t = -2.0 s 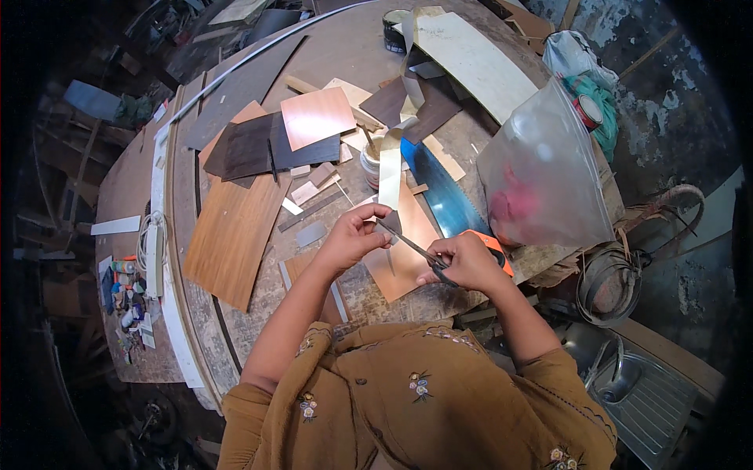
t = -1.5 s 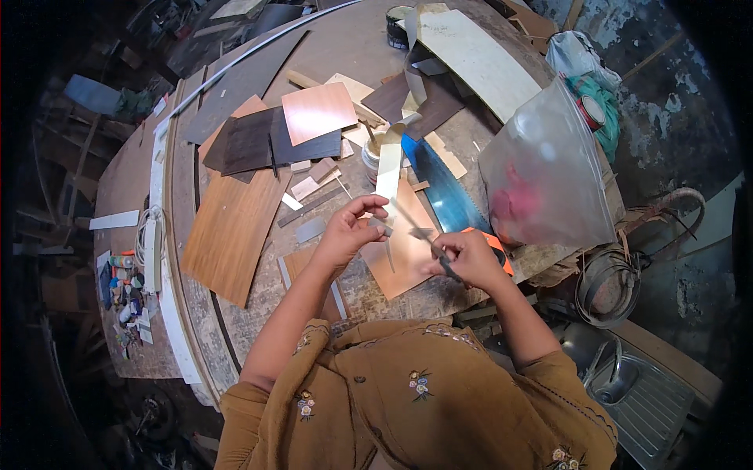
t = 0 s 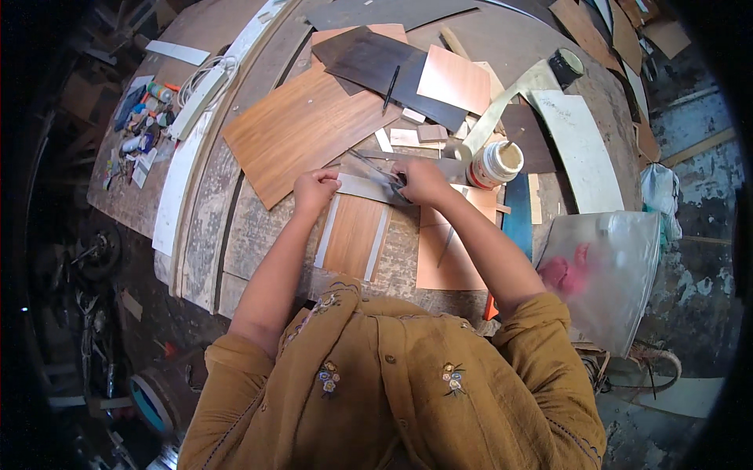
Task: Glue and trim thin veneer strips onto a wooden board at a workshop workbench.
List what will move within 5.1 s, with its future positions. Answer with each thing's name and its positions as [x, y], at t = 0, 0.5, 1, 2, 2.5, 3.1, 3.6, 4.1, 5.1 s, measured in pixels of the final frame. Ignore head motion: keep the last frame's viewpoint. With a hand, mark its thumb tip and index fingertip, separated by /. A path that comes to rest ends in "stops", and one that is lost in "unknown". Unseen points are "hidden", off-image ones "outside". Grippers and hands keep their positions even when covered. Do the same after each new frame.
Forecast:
left hand: [339, 183]/[338, 177] [336, 187]/[334, 180] [339, 210]/[347, 195] [346, 223]/[345, 194] stops

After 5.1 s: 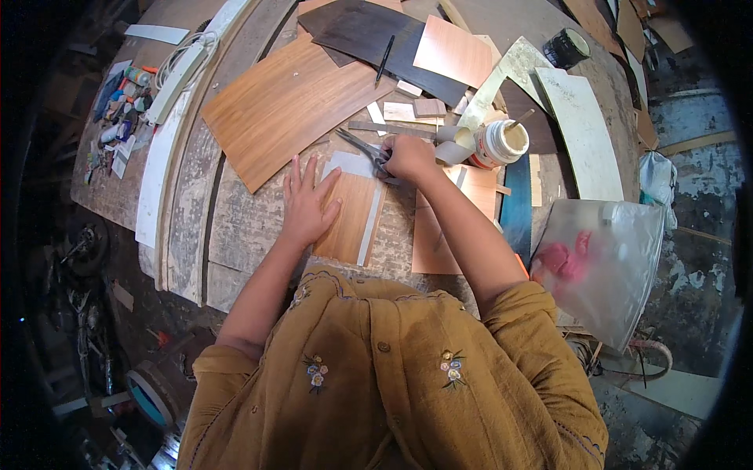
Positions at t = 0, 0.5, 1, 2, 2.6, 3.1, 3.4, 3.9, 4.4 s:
black-handled scissors: [372, 152] [370, 152] [380, 144] [401, 170] [425, 143] [438, 256] [421, 246] [420, 239] [423, 239]
long grey edge-banding strip: [472, 116] [472, 116] [469, 121] [471, 117] [468, 105] [441, 125] stops
right hand: [387, 169]/[387, 157] [391, 161]/[387, 158] [380, 173]/[387, 154] [397, 199]/[389, 176] [406, 162]/[416, 134] [418, 272]/[430, 271] [402, 261]/[412, 259] stops

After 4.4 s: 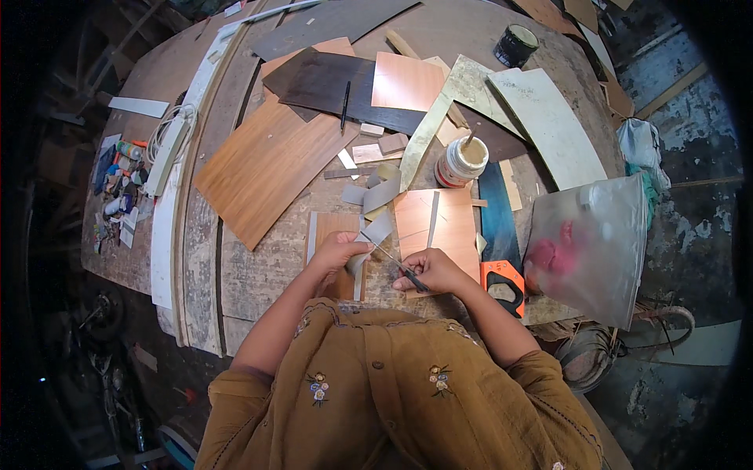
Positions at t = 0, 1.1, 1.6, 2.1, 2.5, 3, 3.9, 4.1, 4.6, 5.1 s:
black-handled scissors: [400, 267] [351, 197] [509, 28] [368, 214] [385, 198] [386, 206] stops
long grey edge-banding strip: [413, 156] [420, 140] [481, 69] [508, 75] stops
short grey and cream banding piece: hidden [331, 236] [332, 230] [349, 224] [344, 243] [347, 224] [337, 214] stops
left hand: [370, 247]/[374, 249] [324, 231]/[329, 216] [322, 226]/[323, 208] [339, 221]/[342, 210] [334, 244]/[333, 239] [331, 223]/[332, 221] [315, 213]/[307, 225] stops
right hand: [395, 287]/[404, 284] [381, 190]/[369, 185] [502, 48]/[524, 27] [368, 238]/[378, 221] [419, 214]/[421, 196] [358, 228]/[358, 222] [356, 216]/[361, 206] stops

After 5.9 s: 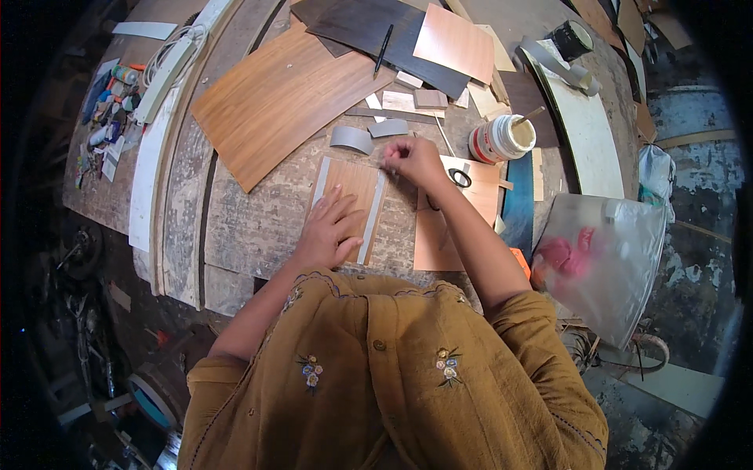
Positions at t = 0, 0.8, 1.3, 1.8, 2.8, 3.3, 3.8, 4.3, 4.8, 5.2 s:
short grey and cream banding piece: [352, 139] [352, 139] [352, 139] [348, 141] [356, 164] [346, 170] [357, 190] [330, 202] [330, 197] [343, 203]
left hand: [359, 240]/[363, 214] [365, 246]/[372, 218] [364, 245]/[371, 217] [364, 244]/[368, 217] [347, 214]/[341, 181] [340, 172]/[341, 164] [363, 198]/[365, 178] [324, 187]/[337, 186] [341, 202]/[339, 173] [335, 188]/[344, 180]
right hand: [386, 164]/[390, 160] [381, 180]/[388, 170] [383, 184]/[390, 169] [365, 144]/[367, 132] [357, 160]/[361, 153] [354, 174]/[351, 163] [366, 211]/[364, 196] [425, 227]/[425, 218] [470, 216]/[476, 209] [505, 189]/[510, 185]

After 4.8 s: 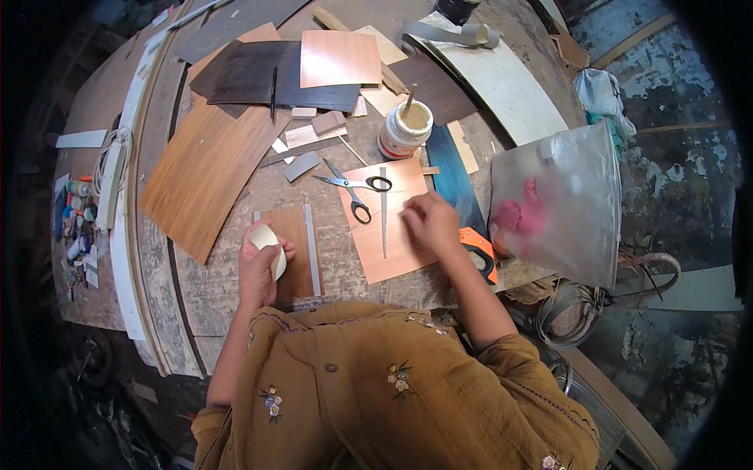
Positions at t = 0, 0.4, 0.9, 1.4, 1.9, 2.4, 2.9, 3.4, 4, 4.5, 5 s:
short grey and cream banding piece: [268, 247] [281, 247] [301, 228] [314, 233] [311, 236] [315, 237] [316, 234] [314, 234] [311, 238] [312, 240] [316, 246]
narrow wood veneer strip: [431, 170] [429, 170] [483, 207] [325, 232] [299, 225] [298, 221] [294, 214] [292, 210] [293, 216] [293, 217] [299, 221]
peach laminate sheet: [389, 220] [389, 220] [423, 236] [416, 232] stops
left hand: [277, 248]/[268, 222] [268, 238]/[275, 227] [279, 223]/[291, 211] [288, 221]/[304, 221] [285, 225]/[303, 222] [299, 220]/[313, 218] [296, 217]/[313, 213] [283, 214]/[306, 207] [294, 220]/[307, 213] [294, 220]/[307, 214] [304, 225]/[313, 223]
right hand: [406, 215]/[411, 206] [435, 175]/[439, 169] [494, 216]/[498, 208] [416, 259]/[416, 252] [358, 248]/[360, 248] [345, 248]/[340, 223] [347, 240]/[343, 221] [342, 240]/[341, 221] [342, 241]/[340, 225] [341, 242]/[337, 227] [341, 248]/[332, 227]

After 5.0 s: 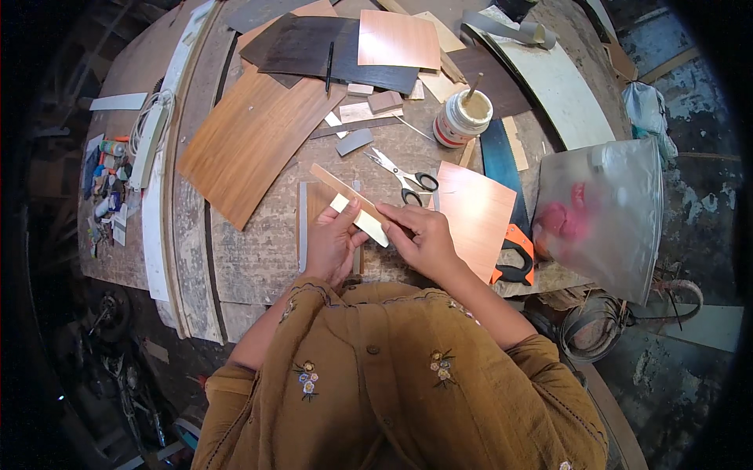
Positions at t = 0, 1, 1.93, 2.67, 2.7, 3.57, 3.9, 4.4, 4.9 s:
black-handled scissors: [399, 174] [399, 174] [399, 174] [399, 174] [399, 174] [406, 193] [397, 209] [386, 214] [393, 216]
short grey and cream banding piece: [364, 222] [364, 220] [368, 199] [360, 167] [359, 166] [330, 154] [329, 153] [353, 158] [359, 162]
narrow wood veneer strip: [351, 195] [341, 196] [352, 203] [350, 178] [349, 177] [325, 167] [326, 166] [347, 172] [354, 176]
left hand: [354, 200]/[362, 199] [343, 198]/[344, 192] [354, 216]/[353, 219] [352, 184]/[354, 188] [350, 182]/[352, 186] [325, 170]/[328, 173] [326, 170]/[327, 172] [349, 178]/[351, 182] [353, 180]/[354, 186]
right hand: [389, 227]/[383, 205] [380, 210]/[381, 208] [366, 155]/[361, 134] [374, 173]/[373, 171] [378, 169]/[377, 169] [419, 213]/[414, 194] [414, 239]/[411, 211] [408, 245]/[407, 214] [417, 246]/[413, 221]

